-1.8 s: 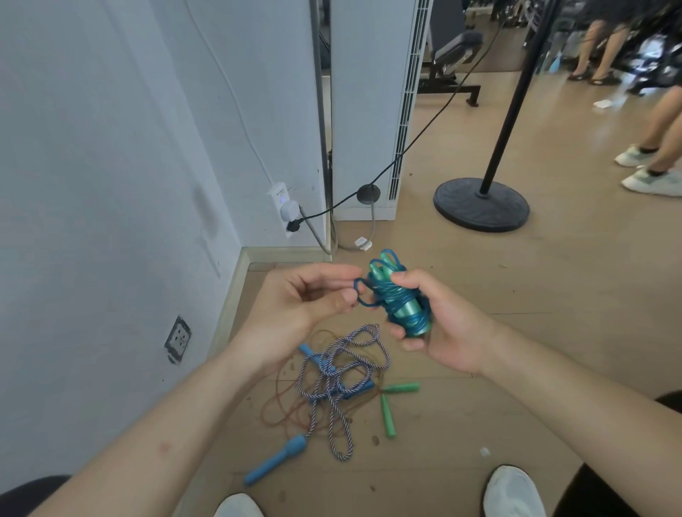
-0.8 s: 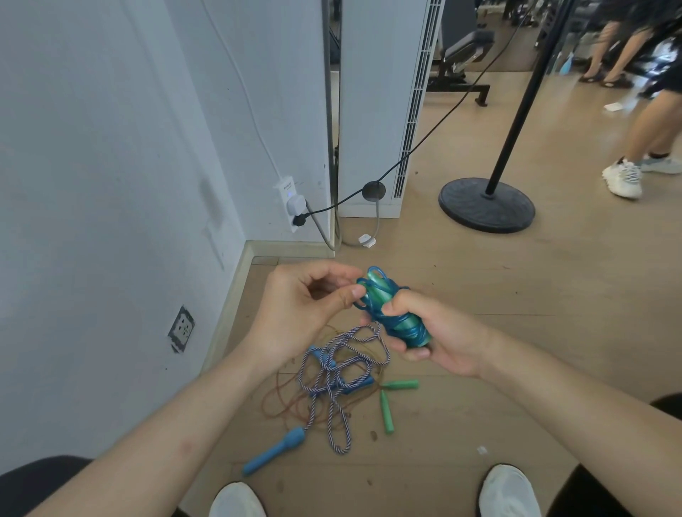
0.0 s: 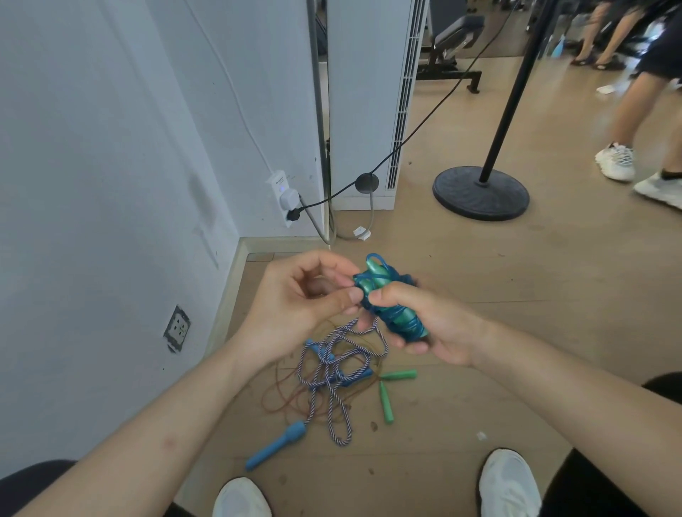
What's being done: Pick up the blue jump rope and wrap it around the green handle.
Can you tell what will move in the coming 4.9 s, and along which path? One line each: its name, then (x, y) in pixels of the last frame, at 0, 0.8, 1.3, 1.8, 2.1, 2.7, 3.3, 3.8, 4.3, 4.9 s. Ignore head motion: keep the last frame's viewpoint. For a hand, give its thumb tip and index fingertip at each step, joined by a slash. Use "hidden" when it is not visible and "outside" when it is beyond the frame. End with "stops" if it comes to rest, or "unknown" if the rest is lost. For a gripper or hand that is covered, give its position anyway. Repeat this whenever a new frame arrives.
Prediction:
blue jump rope with green handles: (390, 298) (396, 289) (399, 286) (390, 291) (388, 292) (385, 299) (385, 302) (390, 297) stops
left hand: (361, 295)/(358, 276) (368, 289)/(359, 273) (358, 298)/(343, 302) (357, 277)/(359, 277) (361, 280)/(356, 276) (356, 285)/(351, 273) (350, 281)/(349, 275) (364, 278)/(357, 269) (353, 276)/(352, 256) (359, 277)/(358, 268)
right hand: (368, 300)/(350, 306) (375, 289)/(363, 296) (381, 257)/(364, 289) (369, 292)/(360, 278) (366, 296)/(356, 281) (359, 290)/(348, 291) (367, 265)/(346, 306) (372, 290)/(359, 294) (370, 263)/(350, 288) (372, 266)/(357, 284)

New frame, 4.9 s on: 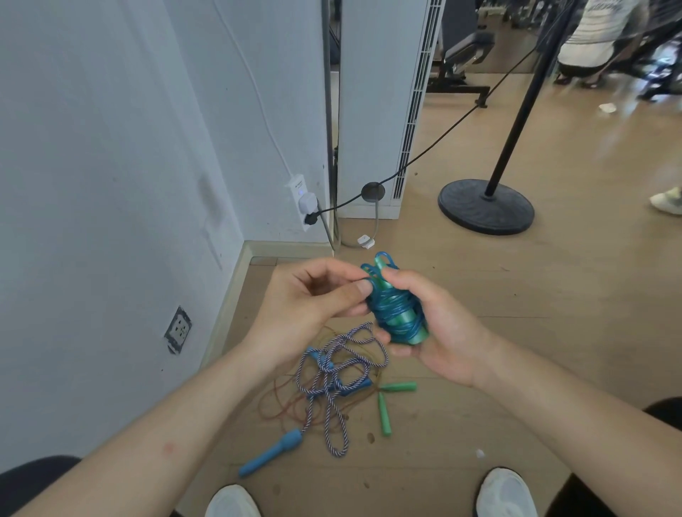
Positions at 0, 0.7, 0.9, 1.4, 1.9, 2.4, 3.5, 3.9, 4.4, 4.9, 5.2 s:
blue jump rope with green handles: (395, 304) (390, 307) (396, 302) (394, 302) (395, 313) (391, 314) (389, 320) (387, 317) (390, 318) (376, 320) (369, 315)
left hand: (365, 287)/(365, 279) (358, 283)/(362, 270) (337, 266)/(345, 255) (353, 278)/(347, 259) (350, 278)/(363, 264) (354, 282)/(362, 274) (355, 294)/(361, 302) (353, 289)/(356, 281) (363, 308)/(373, 289) (332, 270)/(340, 272) (330, 267)/(337, 271)
right hand: (379, 277)/(363, 294) (375, 292)/(357, 305) (381, 289)/(359, 296) (385, 307)/(363, 280) (381, 290)/(356, 303) (377, 291)/(354, 314) (368, 295)/(362, 304) (371, 293)/(367, 297) (372, 294)/(357, 305) (363, 294)/(343, 297) (360, 313)/(344, 294)

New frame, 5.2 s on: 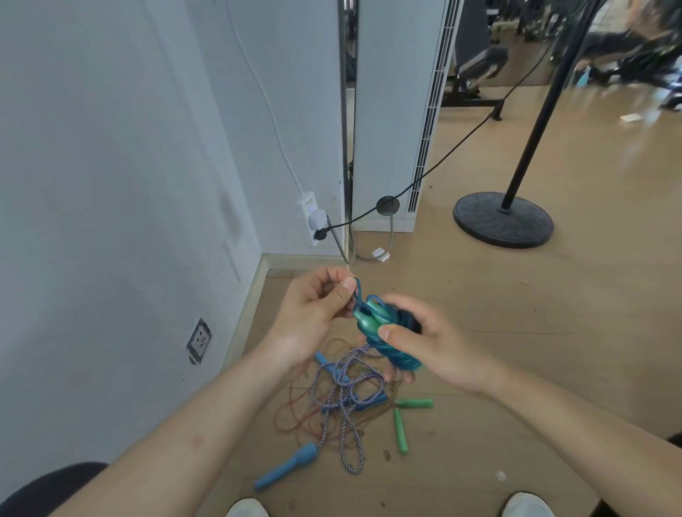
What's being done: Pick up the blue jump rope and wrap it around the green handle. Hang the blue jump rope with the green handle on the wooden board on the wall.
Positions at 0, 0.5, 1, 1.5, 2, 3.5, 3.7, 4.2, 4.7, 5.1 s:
blue jump rope with green handles: (388, 330) (379, 326) (353, 306) (335, 292) (311, 252) hidden hidden hidden hidden hidden
left hand: (349, 282)/(356, 287) (362, 285)/(363, 278) (338, 260)/(319, 249) (326, 245)/(313, 246) (296, 200)/(299, 188) unknown
right hand: (379, 329)/(363, 309) (377, 303)/(372, 284) (351, 300)/(346, 287) (347, 278)/(347, 270) (307, 208)/(304, 212) unknown

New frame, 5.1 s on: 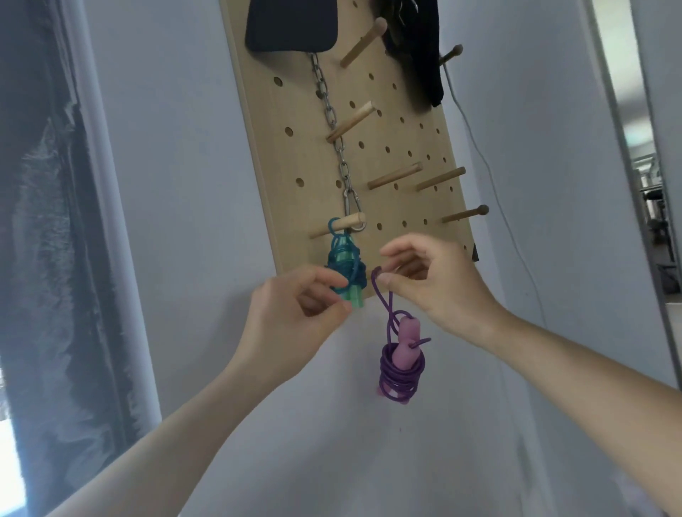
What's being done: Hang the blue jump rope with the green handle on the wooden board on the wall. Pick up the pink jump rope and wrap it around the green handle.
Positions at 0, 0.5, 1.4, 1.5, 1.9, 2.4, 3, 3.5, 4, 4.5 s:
left hand: (345, 305)/(347, 288) (521, 493)/(524, 489) outside outside outside outside outside outside outside outside
right hand: (380, 278)/(381, 257) (537, 472)/(538, 474) outside outside outside outside outside outside outside outside

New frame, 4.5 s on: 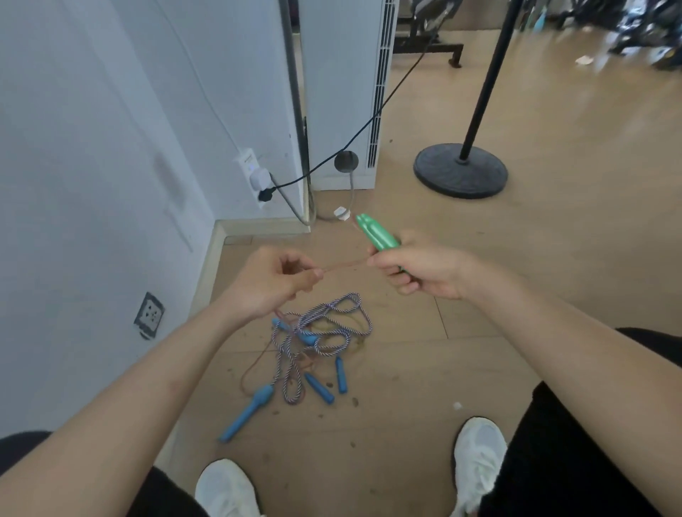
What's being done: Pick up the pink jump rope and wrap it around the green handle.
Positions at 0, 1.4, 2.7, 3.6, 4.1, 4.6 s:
pink jump rope with green handles: (379, 236) (349, 275) (381, 247) (356, 286) (374, 231) (418, 212)
left hand: (321, 272)/(321, 276) (326, 253)/(333, 264) (311, 229)/(316, 235) (298, 228)/(301, 232) (322, 253)/(330, 266) (337, 277)/(356, 271)
right hand: (370, 266)/(375, 257) (335, 299)/(330, 254) (372, 266)/(368, 240) (346, 304)/(335, 289) (371, 237)/(355, 210) (410, 194)/(401, 193)

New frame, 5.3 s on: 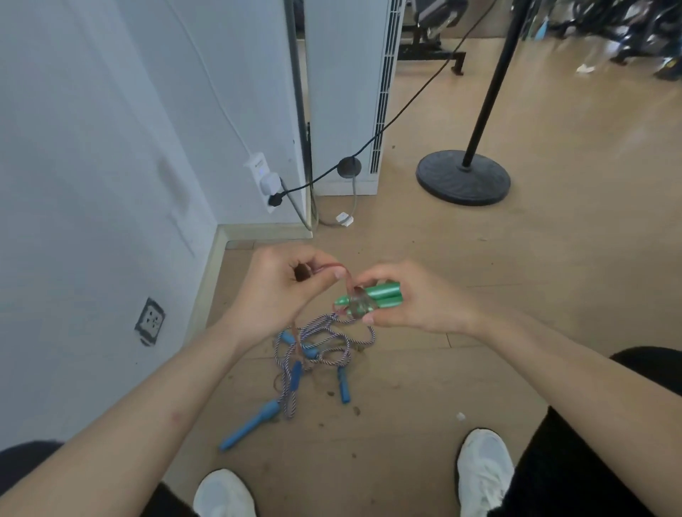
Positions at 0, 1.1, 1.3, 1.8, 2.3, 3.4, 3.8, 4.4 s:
pink jump rope with green handles: (369, 300) (384, 265) (412, 220) (421, 236) (361, 311) (421, 237) (430, 221) (368, 298)
left hand: (341, 270)/(344, 270) (336, 269)/(340, 268) (326, 277)/(327, 271) (341, 274)/(337, 276) (321, 241)/(324, 248) (336, 294)/(340, 288) (341, 273)/(348, 271) (309, 226)/(315, 233)
right hand: (362, 322)/(350, 289) (373, 286)/(360, 248) (400, 230)/(400, 202) (408, 248)/(414, 226) (349, 337)/(344, 307) (417, 219)/(419, 217) (428, 212)/(434, 205) (357, 303)/(340, 256)

